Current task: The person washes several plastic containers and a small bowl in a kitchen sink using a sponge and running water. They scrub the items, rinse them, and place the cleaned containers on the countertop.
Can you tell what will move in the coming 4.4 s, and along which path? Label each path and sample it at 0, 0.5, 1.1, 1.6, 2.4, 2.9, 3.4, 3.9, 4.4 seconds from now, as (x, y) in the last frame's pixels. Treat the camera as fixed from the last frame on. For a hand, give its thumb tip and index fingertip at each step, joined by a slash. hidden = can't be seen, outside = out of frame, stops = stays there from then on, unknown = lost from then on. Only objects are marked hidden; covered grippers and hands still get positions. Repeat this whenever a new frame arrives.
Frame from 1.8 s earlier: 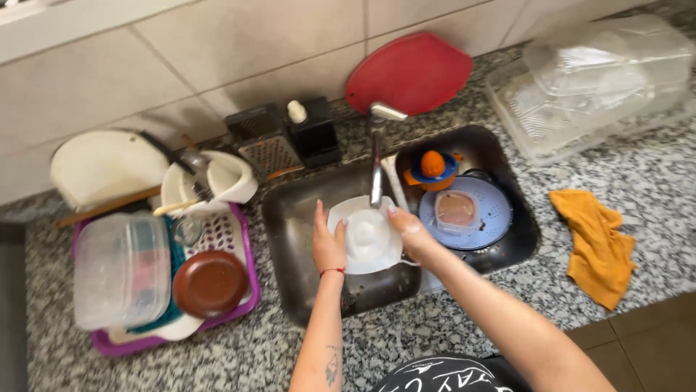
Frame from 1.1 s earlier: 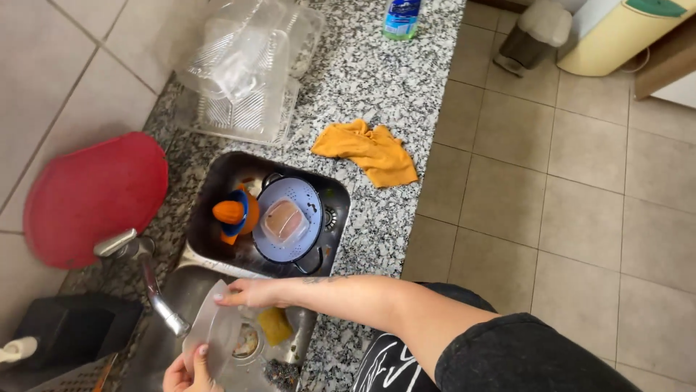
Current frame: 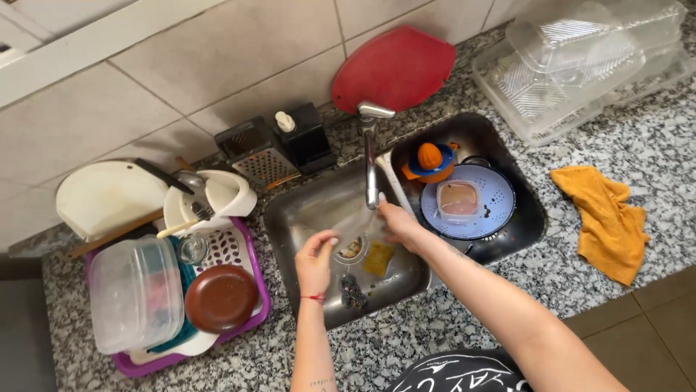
translucent white square dish: (353, 221) (384, 227) (346, 222) (385, 221) (320, 230) (101, 212) (110, 211) stops
small clear plastic container: (458, 200) (458, 200) (458, 200) (458, 200) (458, 200) (458, 200) (457, 198) (449, 198) (336, 247)
left hand: (334, 241)/(335, 235) (352, 253)/(346, 242) (336, 290)/(333, 271) (346, 255)/(348, 242) (289, 262)/(290, 253) (40, 209)/(45, 216) (308, 242)/(312, 229) (381, 251)/(381, 241) (312, 243)/(322, 236)
right hand: (377, 202)/(376, 208) (409, 207)/(404, 200) (353, 207)/(355, 210) (402, 194)/(401, 193) (340, 243)/(336, 215) (385, 233)/(379, 221) (472, 201)/(483, 189) (468, 210)/(465, 211) (378, 232)/(372, 231)

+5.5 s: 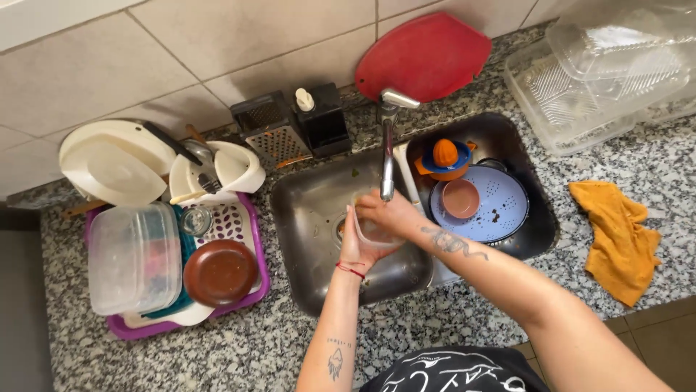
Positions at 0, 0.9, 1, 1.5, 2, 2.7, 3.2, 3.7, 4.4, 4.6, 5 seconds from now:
small clear plastic container: (376, 223) (362, 221) (363, 220) (361, 224) (375, 224) (401, 201) (351, 214) (395, 214) (385, 226) (347, 209) (335, 206)
yellow sponge: hidden (377, 221) (378, 215) (398, 189) hidden hidden (376, 254) (376, 254) (376, 254) (376, 254) (382, 257)
left hand: (346, 201)/(374, 206) (336, 214)/(344, 202) (338, 219)/(338, 202) (358, 232)/(363, 226) (359, 226)/(361, 221) (385, 200)/(373, 179) (320, 204)/(344, 206) (373, 223)/(369, 193) (367, 229)/(368, 205) (326, 215)/(338, 211) (299, 218)/(326, 208)
right hand: (368, 214)/(365, 215) (376, 207)/(373, 217) (377, 204)/(373, 211) (396, 193)/(398, 194) (388, 205)/(397, 200) (415, 195)/(411, 200) (366, 213)/(362, 210) (413, 218)/(411, 199) (404, 203)/(401, 194) (393, 207)/(378, 208) (381, 263)/(383, 252)

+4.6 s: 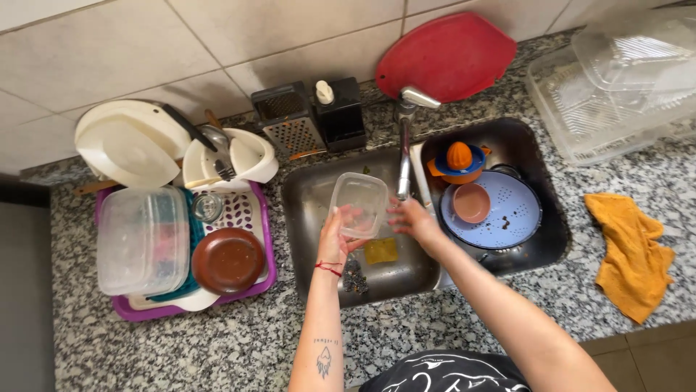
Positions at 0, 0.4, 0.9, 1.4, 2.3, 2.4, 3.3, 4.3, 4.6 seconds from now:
small clear plastic container: (359, 205) (346, 201) (404, 187) (391, 194) (373, 211) (383, 217) (378, 228) (390, 229) (388, 229)
yellow sponge: (381, 250) (389, 256) (392, 201) (379, 197) (396, 259) stops
left hand: (338, 209)/(350, 206) (311, 210)/(337, 202) (372, 191)/(377, 188) (360, 196)/(367, 195) (343, 213)/(351, 210) (356, 216)/(364, 213) (365, 221)/(360, 204) (381, 228)/(375, 207) (381, 230)/(376, 206)
right hand: (405, 207)/(390, 206) (388, 262)/(389, 250) (387, 221)/(394, 210) (382, 204)/(381, 200) (397, 206)/(402, 201) (402, 204)/(405, 191) (392, 212)/(389, 213) (397, 208)/(400, 215) (394, 211)/(389, 213)

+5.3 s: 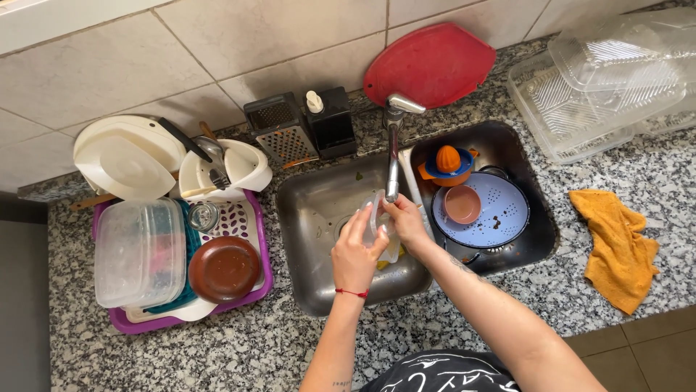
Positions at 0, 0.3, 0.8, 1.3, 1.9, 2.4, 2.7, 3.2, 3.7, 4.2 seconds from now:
small clear plastic container: (381, 225) (381, 225) (362, 207) (400, 207) (390, 212) (375, 214) (374, 221) (385, 221) (388, 221) (382, 215)
left hand: (384, 231)/(372, 206) (383, 234)/(371, 208) (331, 207)/(346, 209) (371, 212)/(369, 207) (368, 215)/(363, 212) (372, 222)/(377, 221) (366, 223)/(372, 224) (371, 189)/(375, 195) (387, 195)/(377, 171) (378, 187)/(367, 180)
right hand: (383, 200)/(379, 204) (384, 213)/(382, 200) (400, 203)/(393, 192) (427, 198)/(427, 189) (415, 211)/(412, 181) (382, 193)/(383, 182) (373, 200)/(376, 183) (391, 198)/(397, 208) (405, 207)/(404, 218) (399, 206)/(394, 215)

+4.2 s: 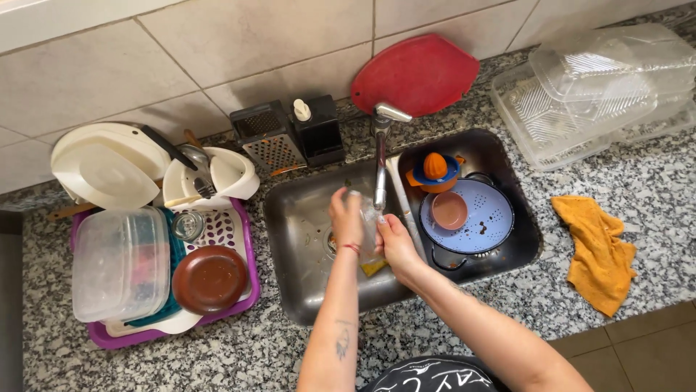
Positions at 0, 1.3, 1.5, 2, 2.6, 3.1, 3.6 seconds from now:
small clear plastic container: (368, 226) (192, 274) (137, 286) (155, 233) (167, 219) stops
yellow sponge: (374, 266) (374, 266) (374, 266) (374, 266) (374, 266) (368, 261) (357, 217)
small pink bowl: (449, 210) (449, 210) (449, 210) (447, 207) (436, 210) (328, 231) (361, 230)
left hand: (362, 199)/(352, 191) (199, 300)/(154, 289) (136, 313)/(103, 312) (140, 263)/(130, 261) (391, 243)/(382, 224) (350, 221)/(314, 210) (347, 207)/(366, 215)
right hand: (384, 217)/(379, 227) (363, 229)/(361, 228) (369, 231)/(366, 231) (441, 206)/(448, 214) (447, 222)/(440, 226) (383, 260)/(369, 257) (354, 224)/(361, 224)

